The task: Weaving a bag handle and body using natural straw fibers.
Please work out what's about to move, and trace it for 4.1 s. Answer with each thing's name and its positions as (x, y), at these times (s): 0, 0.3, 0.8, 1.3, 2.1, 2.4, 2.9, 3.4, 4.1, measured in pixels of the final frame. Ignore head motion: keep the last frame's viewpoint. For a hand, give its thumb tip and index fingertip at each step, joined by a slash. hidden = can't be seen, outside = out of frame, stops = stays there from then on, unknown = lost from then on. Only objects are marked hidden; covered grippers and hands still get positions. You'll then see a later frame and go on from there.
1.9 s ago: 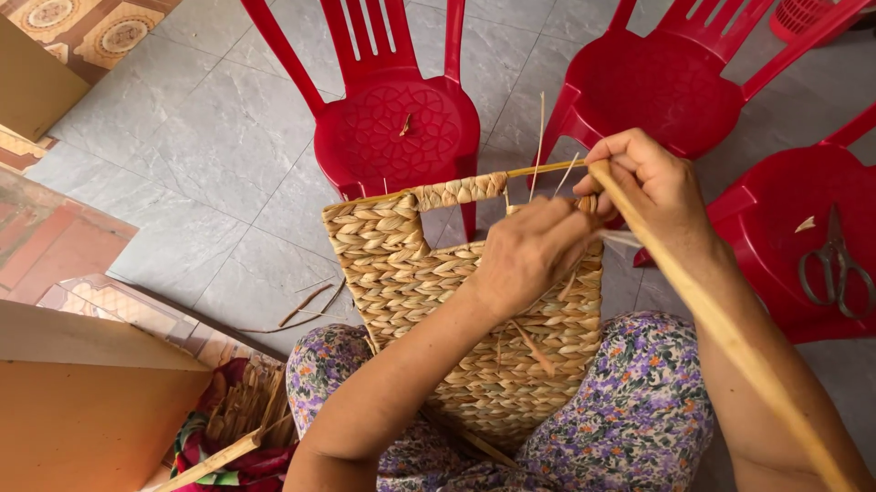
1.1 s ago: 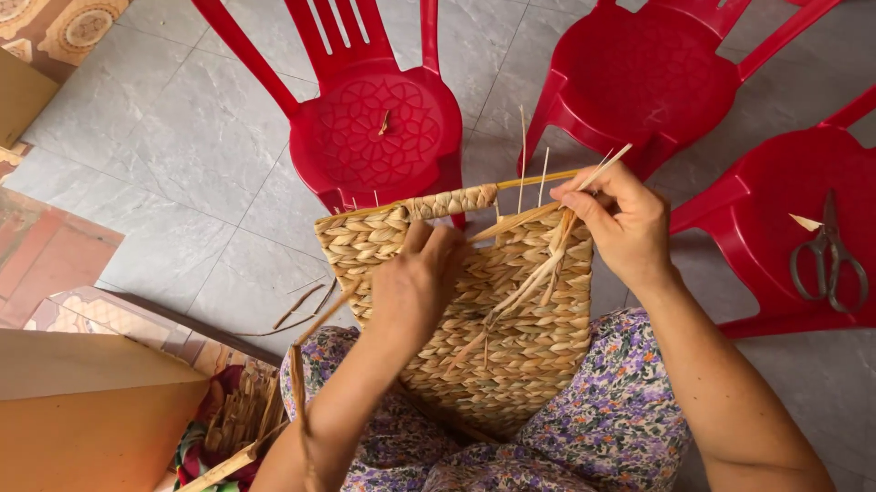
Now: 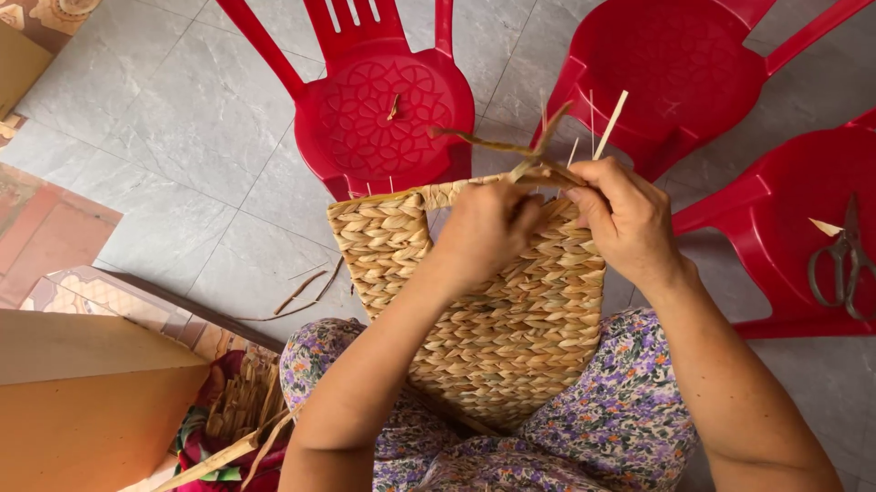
long straw strand: (500, 146) (571, 120) (511, 205) (452, 216) (493, 265) (482, 243) (508, 208) (492, 216) (396, 284)
short straw strand: hidden hidden (518, 239) hidden hidden hidden (507, 250) (507, 254) (518, 224)
left hand: (542, 204)/(551, 194) (556, 213)/(553, 211) (488, 218)/(474, 217) (509, 233)/(526, 194) (532, 221)/(531, 208) (522, 263)/(526, 237) (486, 213)/(476, 202) (474, 221)/(455, 227) (517, 229)/(499, 219)
right hand: (572, 186)/(573, 176) (580, 183)/(575, 174) (561, 185)/(568, 182) (582, 198)/(579, 186) (562, 182)/(561, 176) (543, 185)/(534, 178) (538, 195)/(547, 188) (538, 186)/(549, 183) (532, 224)/(527, 199)

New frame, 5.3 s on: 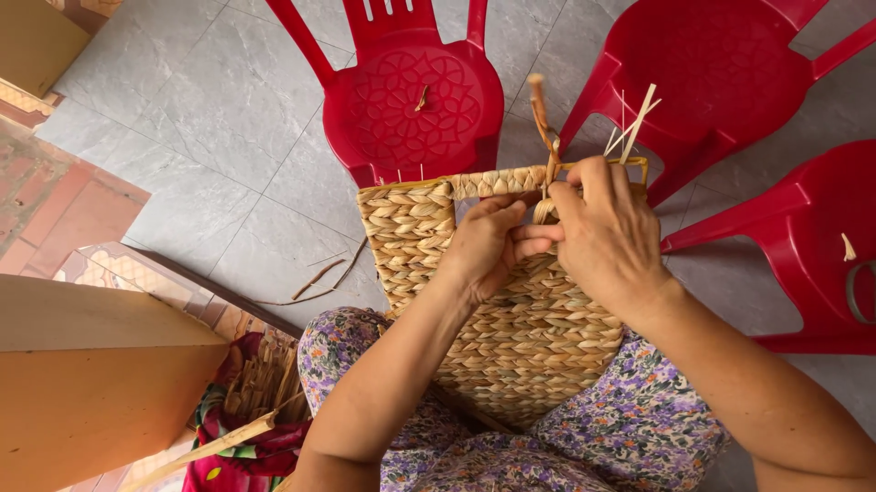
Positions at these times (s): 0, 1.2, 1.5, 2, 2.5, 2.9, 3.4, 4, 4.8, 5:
woven straw bag: (500, 294) (503, 289) (499, 295) (502, 298) (504, 295) (505, 298) (507, 297) (512, 300) stops
long straw strand: (545, 209) (547, 207) (427, 302) (423, 309) (430, 303) (428, 302) (490, 269) (543, 230) (422, 307) (419, 310)
short straw strand: (545, 130) (583, 200) (594, 187) (564, 191) (558, 182) (542, 193) (504, 216) (522, 143) (535, 220) (535, 214)
left hand: (518, 200)/(540, 192) (530, 190)/(543, 186) (514, 195)/(524, 195) (502, 217)/(504, 213) (519, 205)/(530, 210) (539, 207)/(519, 201) (431, 211)/(438, 212) (525, 212)/(530, 212) (544, 234)/(518, 205) (541, 224)/(515, 211)
right hand: (564, 209)/(565, 186) (553, 180)/(559, 175) (570, 174)/(579, 169) (615, 179)/(635, 150) (592, 182)/(599, 171) (556, 188)/(564, 180) (578, 192)/(576, 181) (566, 202)/(568, 186) (559, 209)/(554, 190) (561, 213)/(556, 191)

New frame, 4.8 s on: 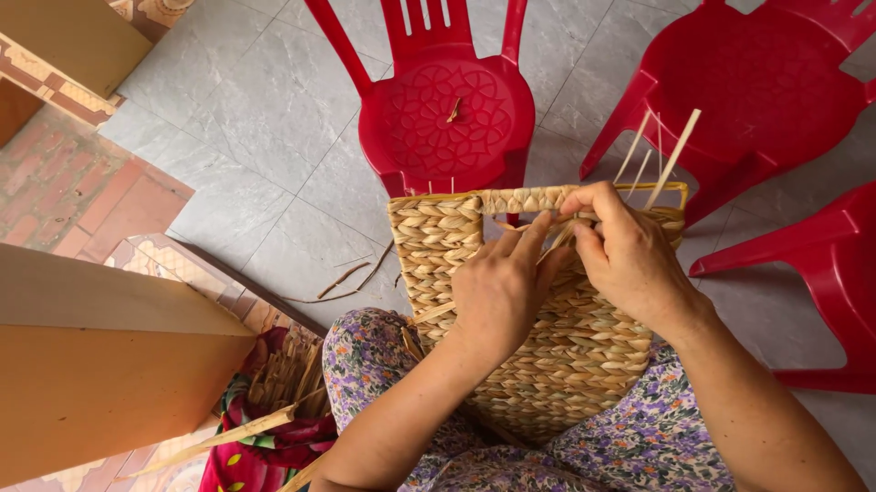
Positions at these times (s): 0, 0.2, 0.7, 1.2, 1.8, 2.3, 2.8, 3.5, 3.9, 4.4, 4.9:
long straw strand: (438, 312) (435, 314) (558, 244) (502, 276) (437, 313) (435, 308) (448, 300) (466, 282) (456, 291) (463, 302) (457, 312)
short straw strand: (554, 232) (555, 227) (563, 229) (573, 232) (700, 218) (715, 216) (676, 281) (593, 303) (597, 318) (595, 318) (574, 344)
left hand: (562, 247)/(537, 217) (560, 237)/(535, 222) (543, 224)/(531, 221) (555, 247)/(560, 245) (552, 266)/(552, 242) (528, 248)/(547, 228) (543, 255)/(554, 218) (569, 265)/(573, 225) (591, 231)/(590, 207) (608, 223)/(603, 208) (604, 229)/(598, 208)
right hand: (579, 223)/(575, 204) (581, 228)/(577, 205) (586, 219)/(583, 204) (560, 220)/(564, 211) (629, 202)/(624, 203) (668, 204)/(653, 215) (622, 278)/(612, 269) (594, 222)/(554, 210) (608, 215)/(600, 206) (656, 204)/(627, 186) (650, 202)/(625, 191)

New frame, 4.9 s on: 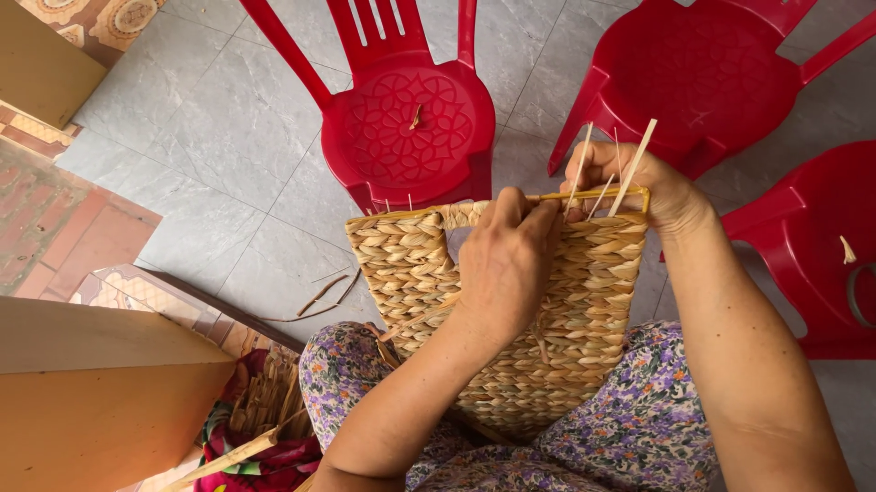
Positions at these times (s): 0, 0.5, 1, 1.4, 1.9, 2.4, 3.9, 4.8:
woven straw bag: (495, 314) (491, 309) (491, 311) (487, 308) (488, 309) (493, 304) (492, 306) (493, 294)
long straw strand: (427, 314) (551, 209) (553, 212) (547, 212) (585, 201) hidden (602, 269) (597, 262)
short straw strand: (541, 335) (528, 310) (529, 297) (526, 294) (520, 291) (522, 273) (667, 178) (593, 197)
left hand: (559, 220)/(552, 201) (549, 223)/(535, 207) (539, 232)/(531, 221) (545, 230)/(539, 209) (508, 221)/(535, 199) (556, 202)/(547, 187) (564, 202)/(559, 191) (309, 423)/(301, 423)
right hand: (602, 191)/(580, 182) (598, 188)/(584, 179) (595, 196)/(581, 168) (582, 207)/(575, 139) (576, 207)/(573, 189) unknown

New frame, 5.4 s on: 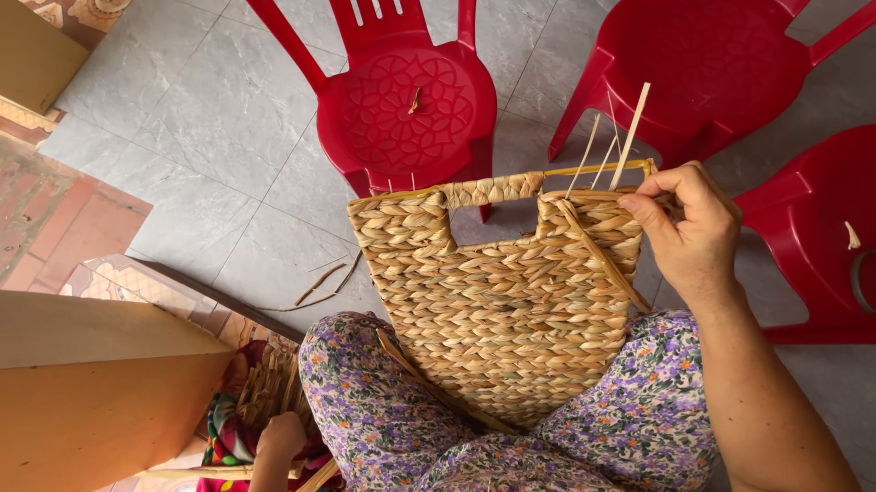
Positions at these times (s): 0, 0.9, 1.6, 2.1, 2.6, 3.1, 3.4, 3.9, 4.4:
long straw strand: (602, 257) (602, 257) (602, 257) (602, 257) (605, 261) (601, 235) (721, 122) (796, 181) (630, 192)
short straw strand: (602, 195) (606, 199) (625, 199) (602, 197) hidden hidden hidden hidden hidden
long pale straw strand: hidden hidden (721, 214) (665, 322) (796, 278) (797, 274) (661, 209) (625, 226) (675, 263)
left hand: (296, 428)/(294, 427) (406, 242)/(414, 238) (572, 201)/(570, 183) (558, 216)/(553, 210) (557, 220)/(554, 215) (582, 197)/(572, 176) (581, 188)/(569, 184) (597, 186)/(584, 180) (569, 185)/(565, 169)
right hand: (625, 194)/(646, 195) (629, 195)/(652, 196) outside/(863, 147) (632, 224)/(631, 203) (578, 202)/(589, 186) (623, 262)/(619, 236) (694, 189)/(705, 171) (621, 215)/(629, 191) (667, 197)/(661, 187)

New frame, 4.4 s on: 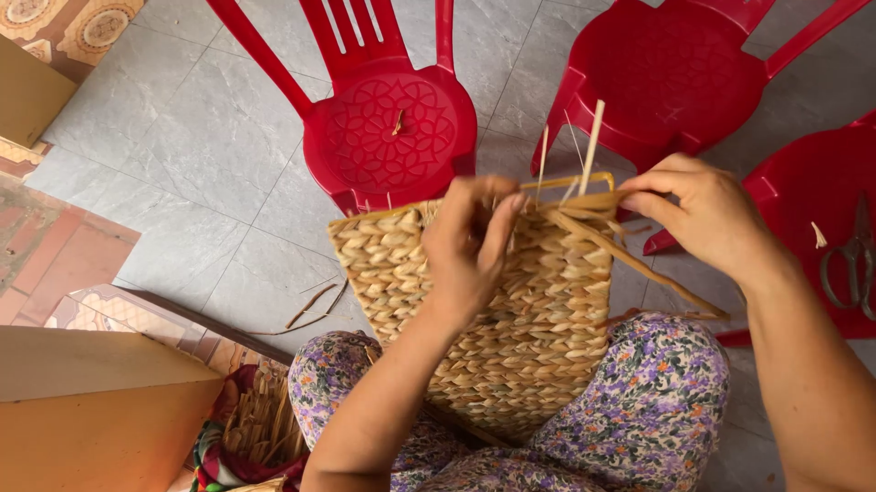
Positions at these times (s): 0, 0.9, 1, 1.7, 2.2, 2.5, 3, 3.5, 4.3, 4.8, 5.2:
long straw strand: (595, 201) (612, 204) (600, 209) (596, 217) (624, 223) (611, 223) (685, 267) (626, 243) (638, 254) (664, 268) (668, 268)
short straw strand: hidden (646, 126) (632, 124) (639, 157) (643, 180) (646, 193) (650, 222) (638, 222) (620, 222) (641, 224) (633, 219)
long pale straw strand: (641, 267) (715, 139) (730, 106) (765, 176) (795, 230) (652, 205) (719, 163) (639, 218) (610, 155) (725, 165) (428, 289)
left hand: (531, 198)/(526, 183) (578, 194)/(559, 194) (576, 194)/(556, 191) (588, 204)/(588, 185) (578, 209)/(570, 183) (585, 196)/(567, 191) (601, 220)/(594, 207) (579, 239)/(590, 214) (567, 230)/(569, 207) (592, 219)/(585, 175) (573, 197)/(584, 186)
right hand: (628, 204)/(623, 195) (670, 213)/(672, 180) (643, 216)/(639, 198) (628, 204)/(646, 161) (612, 198)/(621, 189) (626, 239)/(643, 215) (819, 129)/(803, 122) (602, 197)/(610, 176) (627, 130)/(618, 131) (831, 156)/(826, 142) (665, 210)/(666, 190)

